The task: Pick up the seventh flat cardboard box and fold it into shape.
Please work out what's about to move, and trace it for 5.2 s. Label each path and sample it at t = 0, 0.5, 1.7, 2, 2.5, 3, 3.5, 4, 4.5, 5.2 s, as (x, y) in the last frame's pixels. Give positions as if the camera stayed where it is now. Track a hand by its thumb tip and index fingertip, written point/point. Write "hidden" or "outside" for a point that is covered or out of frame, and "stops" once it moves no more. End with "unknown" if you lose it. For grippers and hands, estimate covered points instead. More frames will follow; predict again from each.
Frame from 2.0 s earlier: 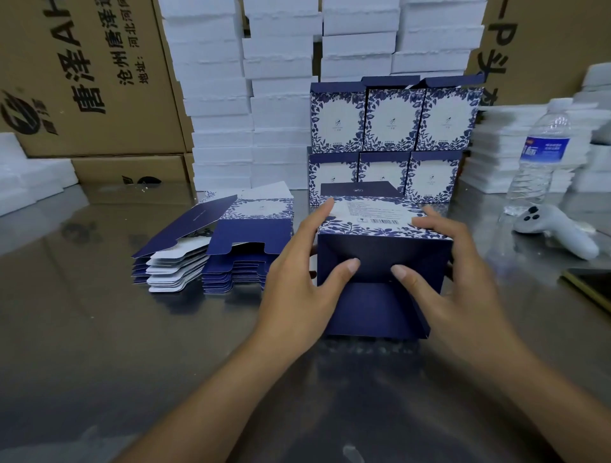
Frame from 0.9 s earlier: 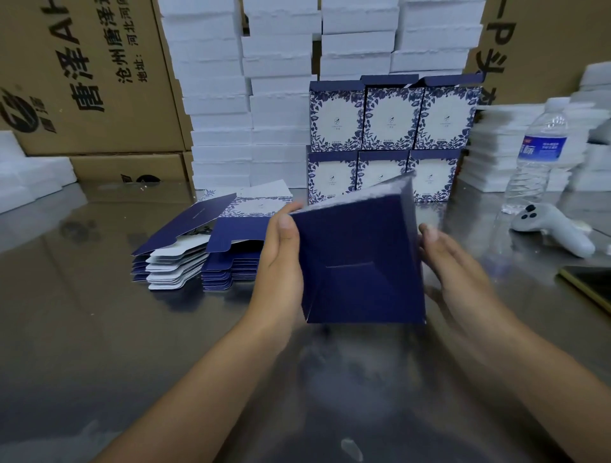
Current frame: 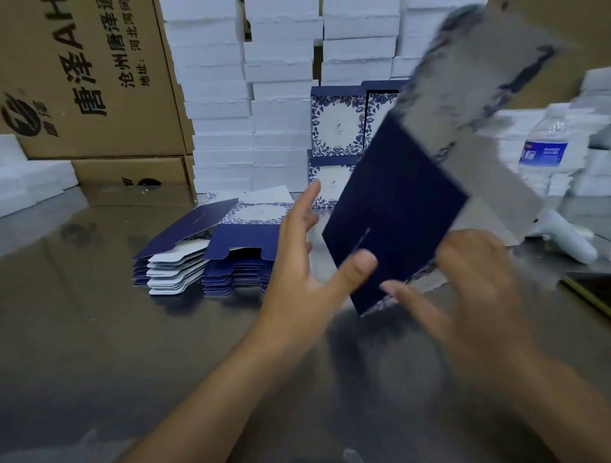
navy and white floral cardboard box: (411, 205) (377, 231) (353, 224) (337, 227) (350, 263) (358, 285) (355, 289) (354, 292) (352, 294) (352, 299)
left hand: (381, 254)/(324, 177) (386, 277)/(348, 201) (394, 293)/(319, 153) (383, 293)/(277, 144) (304, 210)/(280, 155) (344, 234)/(354, 245) (341, 238)/(343, 255) (311, 225)/(318, 240) (299, 220)/(311, 232) (292, 213)/(297, 231)
right hand: (390, 268)/(418, 262) (377, 282)/(370, 269) (341, 241)/(343, 248) (338, 202)/(333, 227) (364, 229)/(377, 174) (352, 243)/(349, 251) (359, 242)/(361, 260) (374, 245)/(376, 272) (394, 243)/(396, 280) (441, 222)/(419, 230)

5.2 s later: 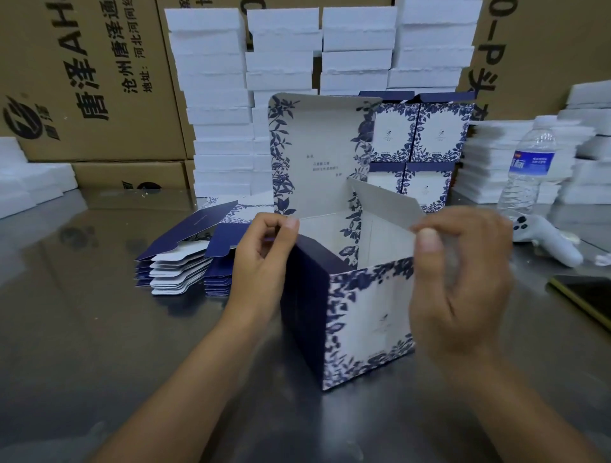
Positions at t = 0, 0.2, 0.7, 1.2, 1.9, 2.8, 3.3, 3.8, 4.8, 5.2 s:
navy and white floral cardboard box: (351, 296) (350, 298) (341, 298) (341, 299) (345, 303) (357, 302) (360, 302) (367, 305) stops
left hand: (294, 215)/(298, 232) (284, 220)/(294, 218) (277, 224)/(295, 209) (284, 232)/(302, 206) (287, 233)/(312, 206) (293, 224)/(283, 197) (287, 212)/(303, 222) (303, 231)/(309, 214) (329, 218)/(333, 226) (315, 217)/(303, 234)
right hand: (434, 224)/(413, 231) (433, 214)/(438, 250) (380, 250)/(376, 278) (376, 246)/(402, 268) (379, 223)/(400, 224) (376, 216)/(377, 204) (381, 186)/(372, 222) (324, 212)/(334, 228) (347, 213)/(351, 230) (349, 212)/(354, 228)

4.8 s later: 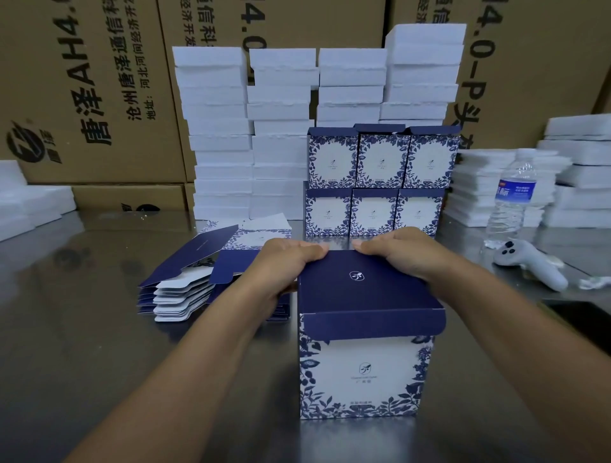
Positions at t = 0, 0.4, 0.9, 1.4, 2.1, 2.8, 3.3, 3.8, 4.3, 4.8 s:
navy and white floral cardboard box: (367, 332) (368, 334) (369, 334) (368, 334) (362, 313) (362, 289) (363, 290) (363, 289) (363, 289) (378, 284)
left hand: (329, 248)/(334, 255) (317, 247)/(306, 264) (311, 240)/(317, 261) (314, 240)/(312, 263) (353, 286)/(353, 283) (354, 262)/(358, 260) (343, 263)/(351, 264) (333, 261)/(348, 253) (327, 260)/(349, 254) (347, 283)/(351, 257)
right hand: (347, 244)/(351, 259) (348, 242)/(354, 258) (364, 239)/(367, 259) (384, 241)/(383, 264) (398, 239)/(392, 249) (374, 259)/(372, 257) (384, 257)/(388, 257) (406, 258)/(401, 254) (416, 257)/(407, 256) (325, 314)/(378, 249)

